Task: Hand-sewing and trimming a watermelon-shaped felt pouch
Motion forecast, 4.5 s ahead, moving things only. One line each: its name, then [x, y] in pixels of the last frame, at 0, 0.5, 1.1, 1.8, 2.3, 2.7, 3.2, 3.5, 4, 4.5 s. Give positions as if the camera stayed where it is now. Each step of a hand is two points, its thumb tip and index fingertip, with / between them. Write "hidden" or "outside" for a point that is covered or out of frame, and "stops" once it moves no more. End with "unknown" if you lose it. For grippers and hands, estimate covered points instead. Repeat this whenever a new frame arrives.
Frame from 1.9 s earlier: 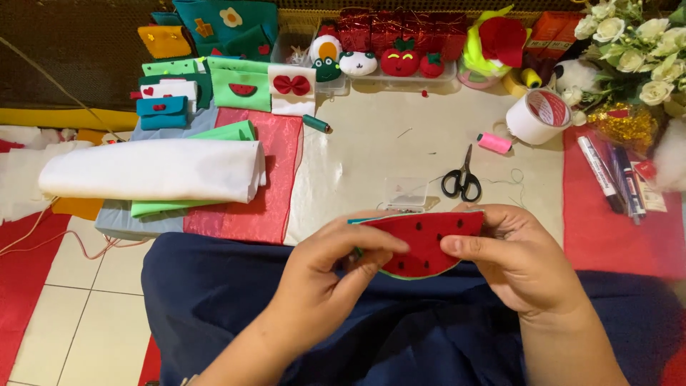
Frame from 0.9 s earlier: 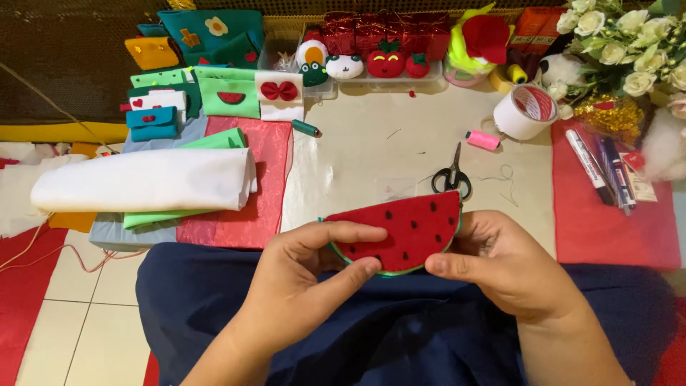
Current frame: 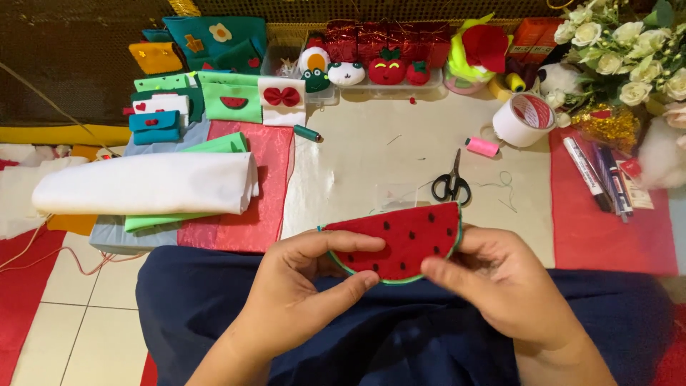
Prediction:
watermelon-shaped felt pouch: [396, 241] [392, 236] [403, 244] [413, 254] [422, 260] [421, 260] [420, 259] [421, 259] [413, 256] [414, 256]
left hand: [371, 285]/[377, 250] [371, 281]/[377, 244] [369, 289]/[386, 250] [372, 304]/[394, 280] [372, 316]/[399, 289] [379, 309]/[400, 273] [381, 311]/[403, 274] [381, 311]/[402, 275] [375, 308]/[399, 273] [376, 305]/[399, 270]
right hand: [431, 271]/[417, 258] [508, 253]/[498, 227] [414, 324]/[422, 316] [424, 334]/[437, 333] [420, 340]/[433, 341] [428, 330]/[439, 332] [427, 325]/[428, 330] [418, 316]/[421, 315] [411, 319]/[419, 305] [406, 318]/[420, 311]

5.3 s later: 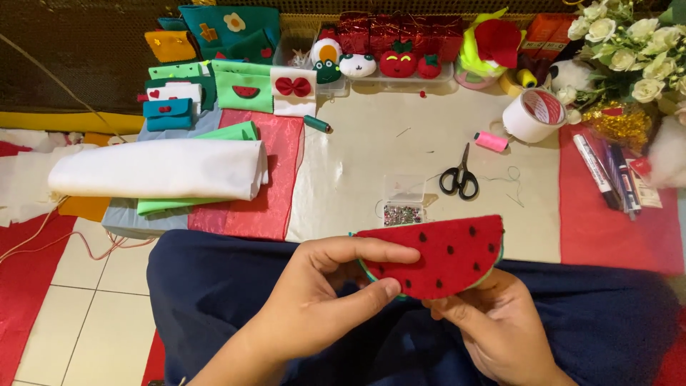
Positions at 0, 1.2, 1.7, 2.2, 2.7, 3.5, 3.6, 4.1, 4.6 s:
watermelon-shaped felt pouch: [434, 255] [456, 289] [463, 293] [476, 305] [468, 293] [442, 256] [443, 257] [469, 284] [466, 280]
left hand: [391, 293]/[410, 262] [399, 315]/[424, 285] [404, 319]/[433, 294] [413, 328]/[434, 305] [411, 322]/[430, 299] [396, 294]/[412, 267] [397, 293]/[412, 267] [413, 314]/[430, 286] [410, 309]/[425, 282]
right hand: [440, 304]/[438, 282] [428, 308]/[421, 325] [437, 309]/[438, 340] [440, 324]/[406, 300] [437, 317]/[414, 290] [457, 301]/[442, 271] [459, 310]/[445, 307] [465, 297]/[444, 264] [446, 299]/[442, 284]

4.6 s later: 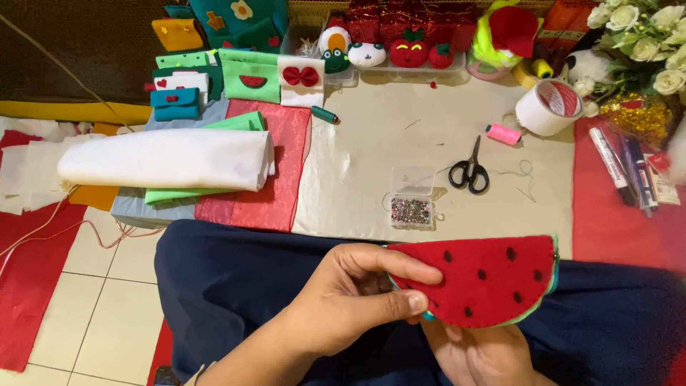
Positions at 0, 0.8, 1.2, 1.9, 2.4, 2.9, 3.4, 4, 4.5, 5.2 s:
watermelon-shaped felt pouch: [476, 280] [446, 258] [442, 256] [442, 256] [443, 262] [437, 264] [424, 270] [426, 263] [434, 281] [432, 282]
sewing pin: hidden hidden hidden [446, 300] [446, 304] [447, 309] [442, 313] [436, 306] hidden hidden
left hand: [418, 308]/[433, 281] [409, 294]/[426, 265] [410, 291]/[429, 262] [407, 285]/[423, 254] [405, 284]/[423, 257] [393, 290]/[426, 262] [409, 322]/[435, 275] [402, 308]/[431, 269] [407, 309]/[434, 291] [420, 295]/[395, 201]
right hand: [454, 299]/[451, 284] [460, 320]/[453, 309] [459, 295]/[442, 286] [436, 296]/[475, 285] [434, 304]/[442, 301] [439, 319]/[443, 303] [443, 327]/[451, 316] [437, 316]/[445, 304] [460, 315]/[487, 224] [441, 301]/[452, 299]

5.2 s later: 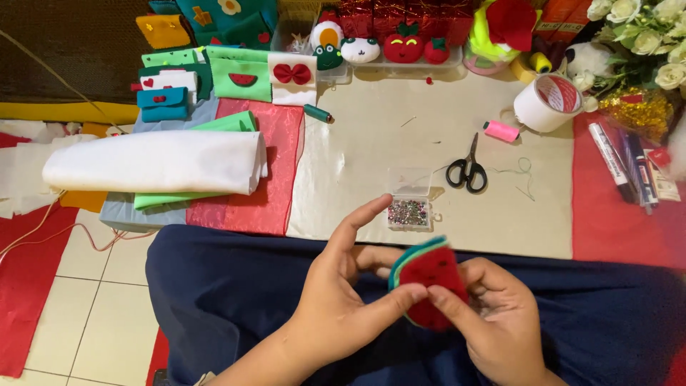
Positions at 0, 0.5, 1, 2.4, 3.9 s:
watermelon-shaped felt pouch: [429, 281] [423, 294] [441, 275] [425, 253] [340, 194]
left hand: [416, 296]/[389, 199] [412, 276]/[412, 261] [396, 264]/[388, 261] [377, 244]/[379, 231] [338, 171]/[328, 156]
right hand: [438, 299]/[450, 297] [438, 316]/[448, 293] [475, 299]/[506, 243] [454, 276]/[469, 260] [487, 212]/[493, 197]

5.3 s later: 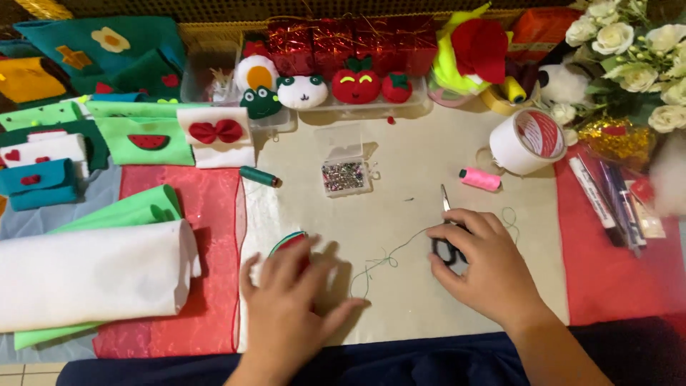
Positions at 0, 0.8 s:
black-handled scissors: [449, 227] [442, 184]
left hand: [366, 305]/[339, 257] [375, 309]/[360, 272]
right hand: [435, 260]/[430, 234] [411, 268]/[412, 263]

